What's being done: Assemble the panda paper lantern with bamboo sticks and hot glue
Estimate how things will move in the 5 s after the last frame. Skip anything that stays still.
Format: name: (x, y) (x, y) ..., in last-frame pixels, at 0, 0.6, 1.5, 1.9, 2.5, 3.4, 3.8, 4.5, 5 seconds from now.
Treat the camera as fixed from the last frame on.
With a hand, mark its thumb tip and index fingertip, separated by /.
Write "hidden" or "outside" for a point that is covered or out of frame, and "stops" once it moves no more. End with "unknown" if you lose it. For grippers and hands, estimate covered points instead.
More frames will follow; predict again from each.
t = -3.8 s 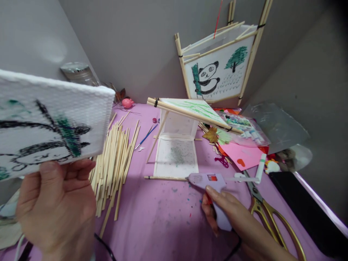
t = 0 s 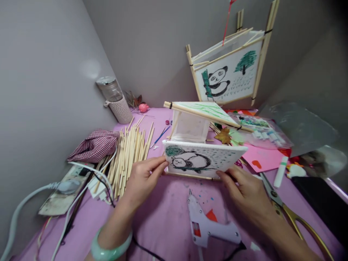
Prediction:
panda drawing paper panel: (197, 159) (196, 159) (195, 159) (194, 159) (191, 159) (189, 158) (189, 158) (197, 160) (203, 161)
left hand: (167, 164)/(171, 162) (167, 162)/(171, 159) (166, 162)/(170, 159) (165, 162)/(169, 159) (166, 164)/(168, 162) (166, 164)/(168, 161) (166, 164)/(168, 160) (157, 172)/(166, 169) (162, 174)/(169, 171)
right hand: (220, 173)/(221, 179) (214, 173)/(218, 180) (213, 174)/(215, 179) (213, 173)/(214, 178) (215, 173)/(215, 178) (214, 171)/(215, 179) (214, 171)/(214, 179) (215, 176)/(212, 178) (217, 179)/(214, 177)

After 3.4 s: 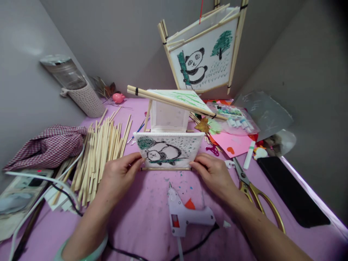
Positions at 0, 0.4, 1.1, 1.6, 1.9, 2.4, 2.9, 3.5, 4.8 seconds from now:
left hand: (143, 160)/(146, 156) (143, 160)/(146, 156) (133, 170)/(143, 165) (140, 171)/(148, 166) (143, 169)/(147, 168) (144, 168)/(145, 171) (144, 168)/(149, 162) (144, 168)/(149, 166) unknown
right hand: (192, 162)/(194, 170) (192, 162)/(192, 169) (193, 166)/(191, 168) (196, 169)/(193, 167) (193, 167)/(190, 167) (192, 164)/(190, 168) (193, 163)/(190, 169) (193, 164)/(187, 166) (191, 164)/(186, 165)

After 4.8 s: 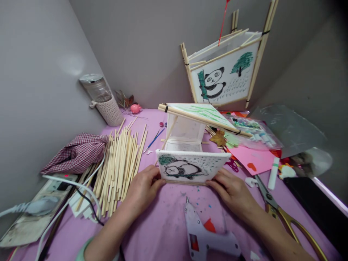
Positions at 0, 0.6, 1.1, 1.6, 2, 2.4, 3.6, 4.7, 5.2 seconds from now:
single bamboo stick: (169, 136) (169, 136) (169, 136) (169, 136) (169, 136) hidden (169, 133) (163, 148) hidden
right hand: (210, 179)/(204, 180) (209, 180)/(205, 182) (210, 181)/(206, 183) (209, 181)/(207, 184) (211, 181)/(206, 185) (232, 178)/(225, 175) (199, 147)/(190, 141) (194, 151)/(186, 147) (196, 150)/(188, 149)

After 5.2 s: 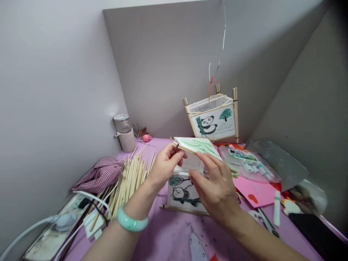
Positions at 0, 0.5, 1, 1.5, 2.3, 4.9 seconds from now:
bamboo lantern frame with green leaf panel: (191, 161) (192, 160) (190, 166) stops
left hand: (186, 152)/(186, 151) (182, 148)/(181, 151) (175, 156)/(174, 159) (171, 184)/(172, 188) (163, 203)/(167, 200) (164, 200)/(170, 197)

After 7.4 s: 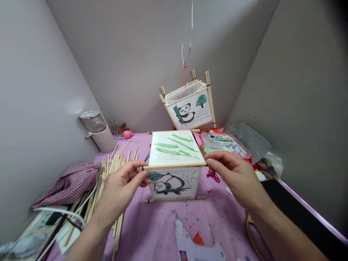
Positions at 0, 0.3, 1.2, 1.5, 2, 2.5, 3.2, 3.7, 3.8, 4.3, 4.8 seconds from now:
right hand: (208, 159)/(206, 159) (207, 159)/(205, 159) (209, 165)/(206, 161) (207, 164)/(204, 163) (207, 164)/(204, 165) (206, 166)/(204, 165) (205, 167)/(203, 165) (205, 167)/(203, 166) (204, 167)/(202, 166) (205, 166)/(202, 165) (207, 166)/(205, 169)

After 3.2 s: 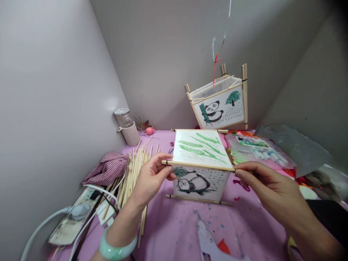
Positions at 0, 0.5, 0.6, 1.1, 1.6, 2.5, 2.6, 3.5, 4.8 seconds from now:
panda drawing paper panel: (199, 184) (199, 184) (199, 184) (199, 184) (199, 184) (199, 184) (199, 184) (195, 185) (192, 168)
bamboo lantern frame with green leaf panel: (200, 157) (200, 156) (200, 156) (202, 156) (202, 156) (203, 158) (202, 158) (197, 157) (196, 142)
left hand: (174, 166)/(172, 158) (173, 165)/(175, 161) (173, 165)/(175, 161) (173, 166)/(172, 159) (171, 165)/(171, 159) (173, 170)/(174, 162) (173, 170)/(174, 163) (174, 167)/(175, 162) (156, 179)/(153, 177)
right hand: (238, 171)/(234, 168) (237, 171)/(234, 169) (236, 170)/(232, 169) (238, 170)/(233, 168) (241, 170)/(237, 173) (241, 171)/(238, 177) (241, 171)/(238, 177) (202, 171)/(197, 170) (206, 142)/(209, 143)

